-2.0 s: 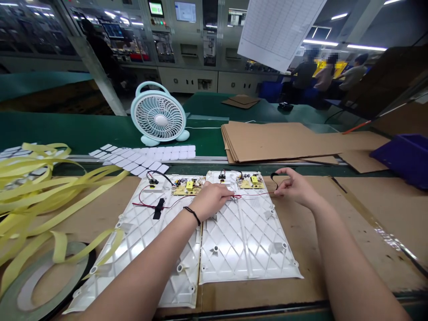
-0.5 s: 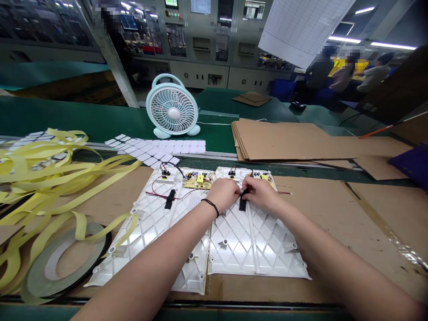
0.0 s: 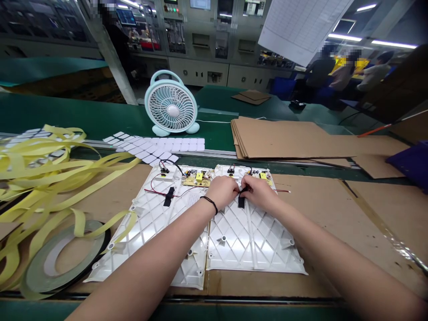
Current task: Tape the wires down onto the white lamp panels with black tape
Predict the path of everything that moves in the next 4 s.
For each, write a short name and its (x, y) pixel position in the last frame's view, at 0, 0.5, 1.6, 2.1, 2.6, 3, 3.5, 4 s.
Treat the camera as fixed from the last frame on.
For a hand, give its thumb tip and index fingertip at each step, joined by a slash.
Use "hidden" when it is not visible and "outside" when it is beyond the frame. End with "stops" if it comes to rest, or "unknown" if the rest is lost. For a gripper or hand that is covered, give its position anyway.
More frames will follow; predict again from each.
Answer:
left hand: (236, 192)/(238, 194) (236, 192)/(238, 193) (236, 194)/(235, 199) (236, 199)/(240, 198) (238, 200)/(239, 199) (236, 202)/(241, 197) (223, 199)/(234, 187) (138, 250)/(154, 228)
right hand: (244, 193)/(244, 190) (245, 197)/(243, 190) (244, 199)/(241, 184) (245, 194)/(237, 183) (246, 198)/(246, 200) (245, 195)/(246, 198) (240, 200)/(241, 194) (253, 200)/(243, 205)

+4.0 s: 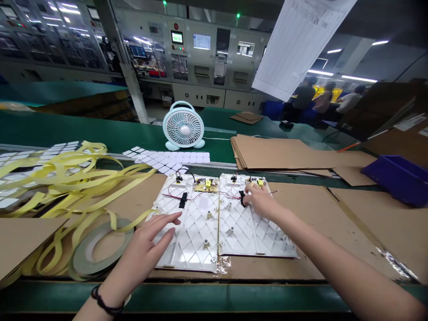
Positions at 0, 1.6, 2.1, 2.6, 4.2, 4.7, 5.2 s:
white lamp panel with yellow back: (253, 218) hidden (189, 224) (196, 221) (223, 226) (143, 237) hidden
white lamp panel with yellow back: (187, 221) (187, 221) (187, 221) (187, 221) (209, 171) (42, 204) hidden
left hand: (175, 230)/(183, 216) (121, 253)/(118, 229) (163, 263)/(160, 282) (168, 254)/(164, 285) (162, 269)/(147, 192) outside/(65, 249) unknown

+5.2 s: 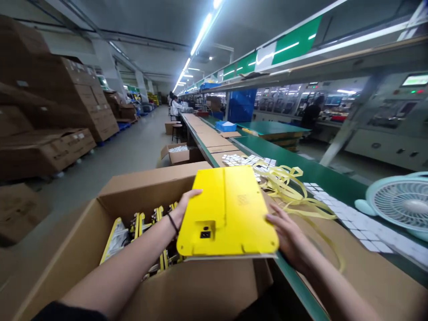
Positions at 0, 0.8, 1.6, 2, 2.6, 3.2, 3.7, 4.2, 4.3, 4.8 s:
white lamp panel with yellow back: (227, 212) (208, 214) (243, 195) hidden hidden hidden hidden hidden hidden hidden
sheet of white adhesive pads: (344, 218) (344, 218) (344, 218) (372, 253) outside outside outside outside outside outside
left hand: (205, 192)/(216, 195) (199, 209)/(186, 216) (377, 245)/(380, 236) unknown
right hand: (259, 215)/(262, 202) (252, 250)/(243, 230) (377, 300)/(367, 285) outside outside outside outside outside outside outside

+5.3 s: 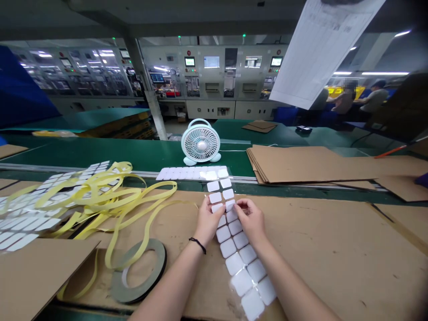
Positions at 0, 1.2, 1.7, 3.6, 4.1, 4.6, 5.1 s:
sheet of white adhesive pads: (235, 243) (236, 233) (237, 225) (195, 194) (188, 190) stops
white square adhesive pad: hidden hidden hidden (262, 186) (232, 196) (228, 200) (227, 201)
white square adhesive pad: hidden hidden hidden (245, 195) (229, 198) (224, 202) (224, 202)
left hand: (228, 205)/(220, 197) (230, 209)/(230, 203) (230, 210)/(228, 202) (188, 192)/(178, 189) (214, 197)/(215, 196) (220, 200)/(220, 202) (221, 201)/(210, 194)
right hand: (236, 205)/(237, 204) (234, 209)/(232, 210) (234, 211)/(232, 212) (250, 200)/(250, 201) (233, 207)/(234, 201) (234, 207)/(233, 198) (235, 203)/(232, 201)

